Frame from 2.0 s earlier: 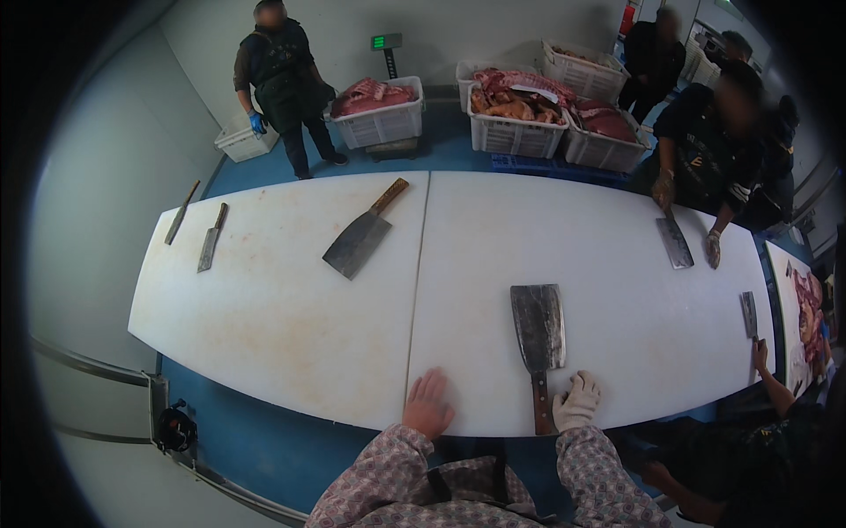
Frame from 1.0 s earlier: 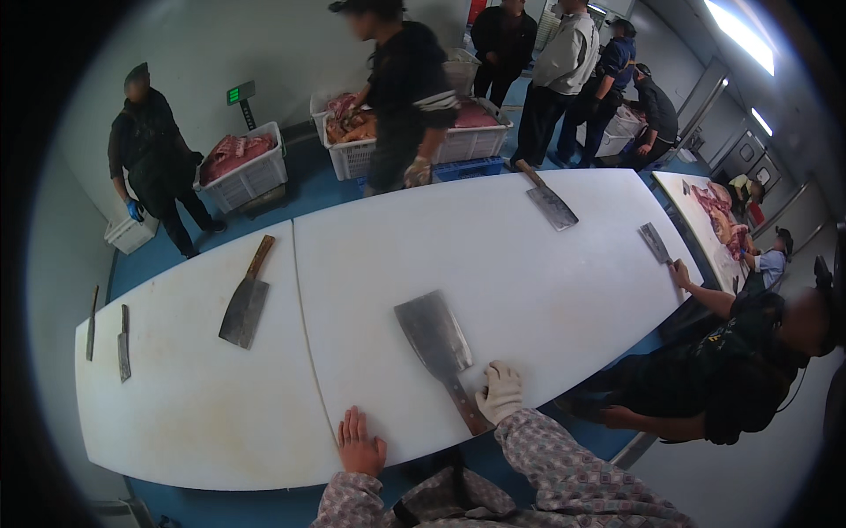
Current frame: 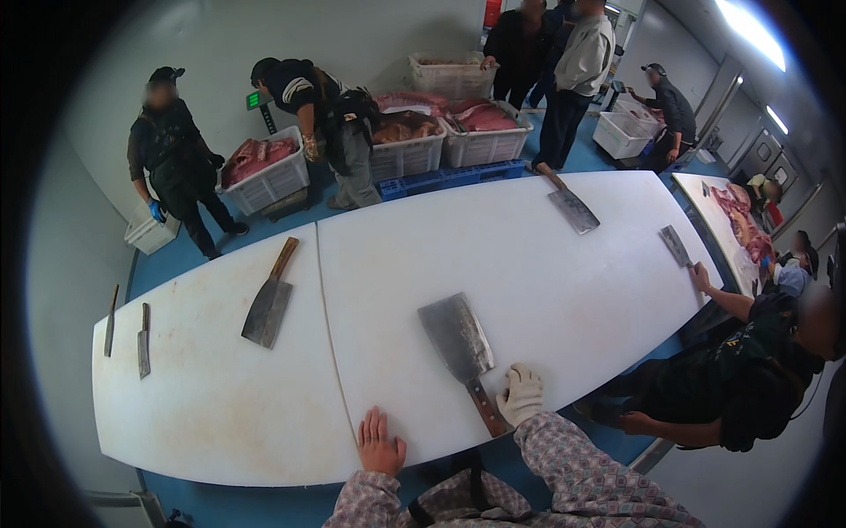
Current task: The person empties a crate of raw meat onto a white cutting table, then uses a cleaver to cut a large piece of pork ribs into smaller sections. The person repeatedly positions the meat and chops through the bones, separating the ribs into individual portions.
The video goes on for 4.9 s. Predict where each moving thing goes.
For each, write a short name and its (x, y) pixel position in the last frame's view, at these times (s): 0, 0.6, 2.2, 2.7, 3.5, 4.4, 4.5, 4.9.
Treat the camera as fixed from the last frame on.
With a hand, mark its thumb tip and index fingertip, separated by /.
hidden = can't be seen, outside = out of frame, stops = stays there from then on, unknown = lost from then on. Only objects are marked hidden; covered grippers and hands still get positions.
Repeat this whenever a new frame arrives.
cleaver with light brown wooden handle: (270, 302) (270, 302) (251, 392) (184, 442) (148, 442) stops
right hand: (505, 391)/(510, 374) (509, 390)/(514, 371) (507, 384)/(514, 366) (507, 382)/(516, 368) (498, 389)/(516, 369) (316, 111)/(338, 104) (316, 111)/(334, 108) (293, 141)/(320, 129)

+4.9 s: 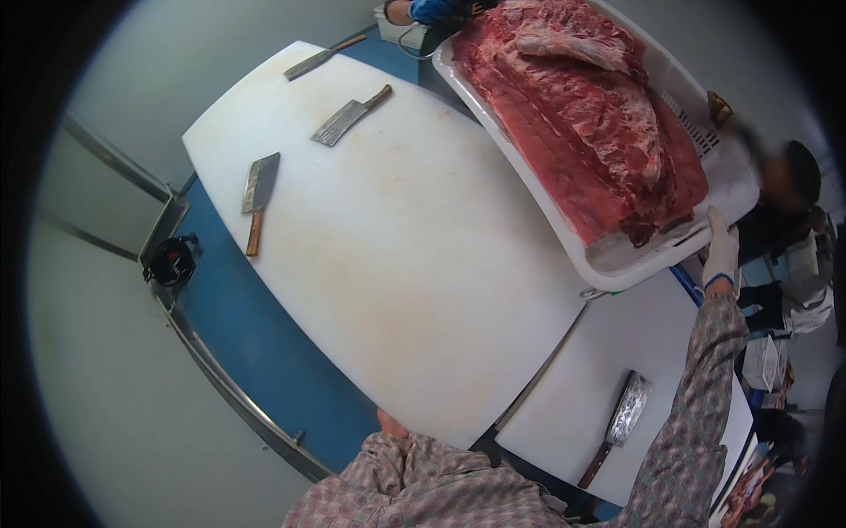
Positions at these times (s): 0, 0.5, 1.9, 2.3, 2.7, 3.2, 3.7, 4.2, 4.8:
white slotted plastic crate: (595, 143) (580, 129) (580, 123) (575, 133) (575, 133) (575, 133) (575, 133) (575, 133) (520, 153)
left hand: (391, 393)/(401, 381) (409, 388)/(413, 380) (322, 328)/(341, 314) (299, 298)/(287, 281) (311, 276)/(311, 260) (314, 280)/(315, 261) (313, 285)/(312, 263) (320, 255)/(319, 237) (322, 200)/(324, 178)
right hand: (715, 208)/(718, 211) (645, 226)/(679, 227) (594, 244)/(628, 236) (445, 388)/(462, 370) (429, 397)/(444, 387) (439, 398)/(447, 387) (445, 394)/(459, 380) (435, 257)/(446, 221) (412, 237)/(438, 219)

